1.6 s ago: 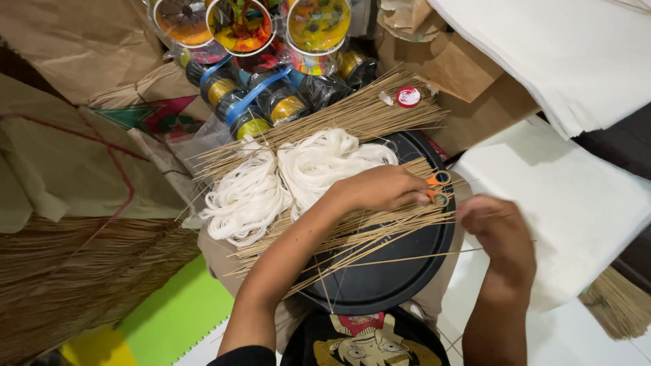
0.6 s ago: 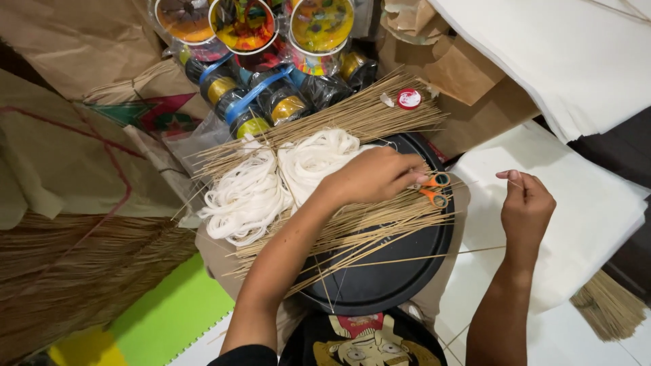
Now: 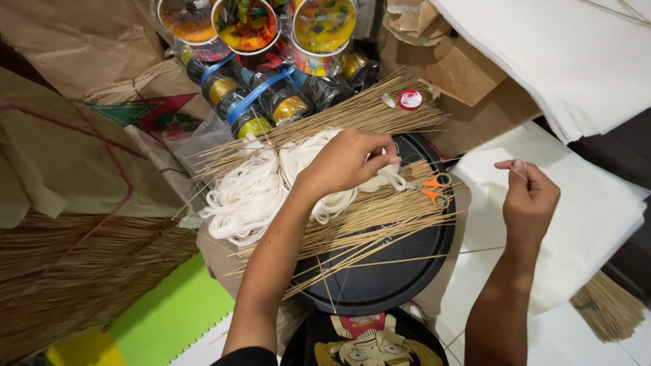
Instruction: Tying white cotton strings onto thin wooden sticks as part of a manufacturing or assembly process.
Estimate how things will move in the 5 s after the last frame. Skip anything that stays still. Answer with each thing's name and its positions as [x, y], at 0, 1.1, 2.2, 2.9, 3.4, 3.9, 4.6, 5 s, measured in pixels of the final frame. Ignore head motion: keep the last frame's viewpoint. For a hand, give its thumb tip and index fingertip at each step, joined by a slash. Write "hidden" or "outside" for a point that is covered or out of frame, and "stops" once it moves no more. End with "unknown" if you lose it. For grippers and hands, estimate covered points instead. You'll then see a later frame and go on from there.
thin white cotton string: [453, 164] [439, 185] [408, 170] [426, 172] [445, 176] [432, 154] [422, 145] [429, 123]
left hand: [398, 158]/[390, 162] [251, 91]/[248, 96] [369, 157]/[351, 100] [277, 82]/[301, 77] [315, 107]/[286, 103] [359, 146]/[364, 154] [359, 134]/[355, 147] [331, 105]/[323, 118]
right hand: [518, 163]/[498, 169] [505, 171]/[504, 170] [413, 168]/[406, 174] [449, 161]/[438, 168] [467, 168]/[457, 179] [517, 158]/[502, 163] [488, 172]/[486, 182] [532, 130]/[513, 139]

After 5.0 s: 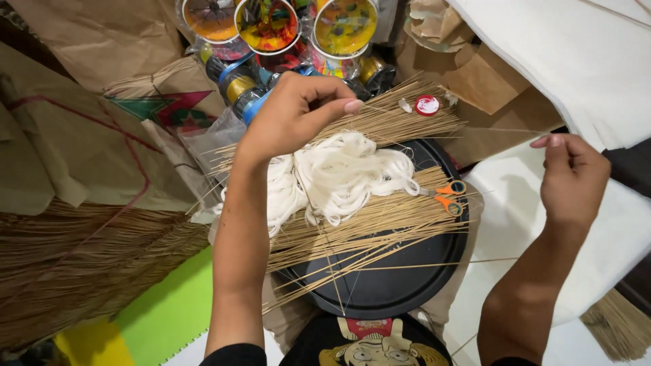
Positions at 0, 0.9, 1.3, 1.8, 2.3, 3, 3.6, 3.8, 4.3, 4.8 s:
thin white cotton string: [453, 127] [405, 155] [421, 155] [423, 160] [414, 152] [443, 159] [427, 158] [408, 165] [411, 163] [431, 163]
left hand: [360, 105]/[350, 118] [406, 154]/[404, 106] [414, 149]/[424, 153] [413, 163]/[429, 164] [401, 156]/[409, 154] [389, 151]/[403, 153] [391, 161]/[413, 154] [393, 165]/[412, 158] [360, 157]/[375, 163] [364, 154]/[378, 167]
right hand: [556, 139]/[535, 147] [416, 161]/[405, 165] [434, 151]/[419, 156] [431, 148]/[418, 135] [422, 163]/[415, 170] [484, 162]/[499, 170] [437, 161]/[444, 120] [405, 172]/[402, 157] [447, 160]/[444, 155] [488, 160]/[496, 126]

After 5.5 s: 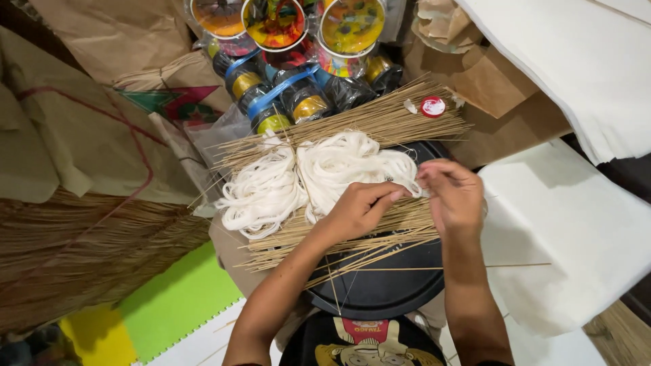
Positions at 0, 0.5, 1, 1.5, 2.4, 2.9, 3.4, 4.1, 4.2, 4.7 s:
thin white cotton string: [415, 188] [454, 199] [435, 194] [392, 183] [410, 189] [410, 185] [420, 182] [407, 173] [395, 166] [395, 168]
left hand: [398, 191]/[413, 193] [280, 135]/[295, 117] [311, 131]/[306, 143] [347, 143]/[347, 142] [340, 141]/[348, 116] [357, 131]/[359, 129] [324, 126]/[332, 119] [348, 127]/[348, 124] [355, 128]/[354, 125] [331, 115]/[332, 114]
right hand: [428, 172]/[426, 168] [579, 154]/[580, 148] [511, 149]/[513, 142] [397, 169]/[395, 163] [416, 170]/[417, 165] [418, 164]/[417, 159] [432, 161]/[431, 154] [410, 164]/[409, 157] [395, 158]/[392, 152] [397, 159]/[394, 152]

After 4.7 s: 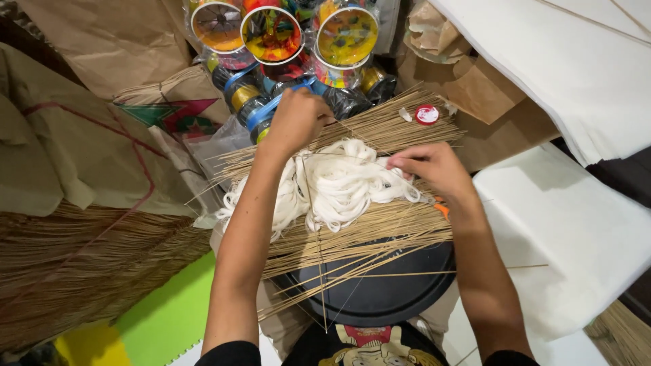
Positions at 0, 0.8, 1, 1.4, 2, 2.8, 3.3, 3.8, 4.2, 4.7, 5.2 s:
thin white cotton string: [392, 173] [402, 171] [400, 168] [408, 156] [403, 162] [399, 164] [402, 158] [402, 166] stops
left hand: [328, 123]/[328, 122] [355, 155]/[364, 117] [401, 170]/[406, 162] [398, 159]/[401, 152] [398, 167]/[401, 162] [396, 168]/[400, 166] [395, 158]/[408, 155] [401, 174]/[403, 169] [402, 175]/[398, 167] [404, 170]/[407, 157] [403, 172]/[404, 166]
right hand: [393, 164]/[390, 157] [405, 164]/[403, 156] [406, 168]/[404, 163] [418, 158]/[418, 149] [404, 164]/[410, 153] [398, 164]/[402, 157] [407, 159]/[405, 157] [404, 163]/[401, 163] stops

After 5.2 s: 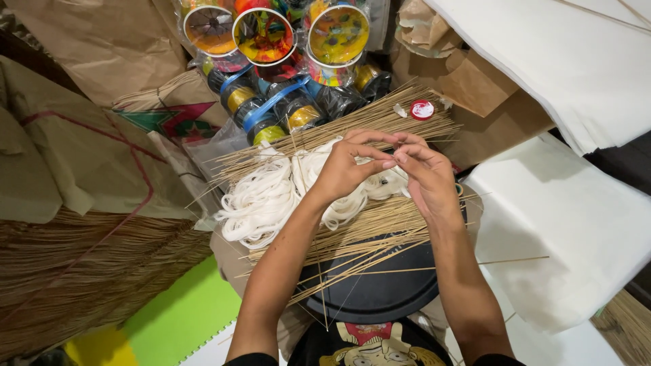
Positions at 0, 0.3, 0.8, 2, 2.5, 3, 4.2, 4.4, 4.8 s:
left hand: [396, 167]/[396, 160] [396, 168]/[397, 161] [390, 150]/[402, 161] [397, 167]/[396, 161] [396, 165]/[397, 159] [394, 164]/[396, 159] [396, 167]/[396, 163] [398, 172]/[399, 154] [398, 166]/[400, 159]
right hand: [398, 157]/[394, 156] [398, 156]/[395, 155] [400, 158]/[396, 157] [396, 162]/[398, 150] [398, 160]/[405, 140] [398, 157]/[401, 151] stops

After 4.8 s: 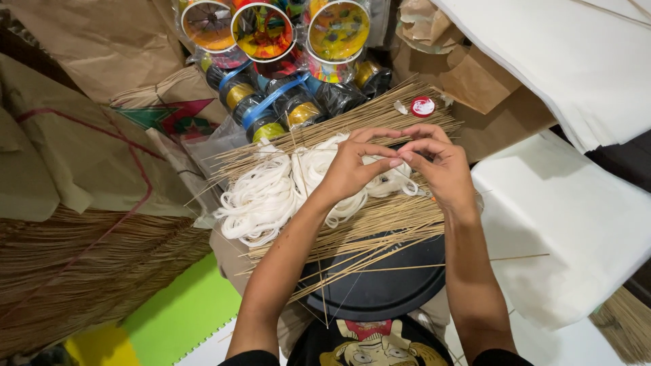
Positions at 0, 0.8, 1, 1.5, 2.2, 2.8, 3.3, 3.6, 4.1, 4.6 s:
thin white cotton string: [401, 158] [403, 158] [403, 159] [402, 158] [402, 160] [397, 170] [397, 161] [400, 156] [410, 153] [396, 163]
left hand: [400, 163]/[401, 156] [400, 167]/[403, 162] [401, 169]/[403, 163] [401, 168]/[403, 163] [397, 168]/[399, 164] [394, 176]/[398, 173] [396, 171]/[397, 163] [394, 168]/[396, 163] [395, 166]/[393, 160] [395, 171]/[394, 167]
right hand: [398, 156]/[401, 150] [402, 159]/[399, 147] [404, 159]/[401, 153] [402, 155]/[401, 154] [403, 160]/[396, 148] [396, 174]/[388, 161] [396, 162]/[399, 156] [399, 146]/[403, 157] [427, 136]/[420, 148] [394, 165]/[394, 157]

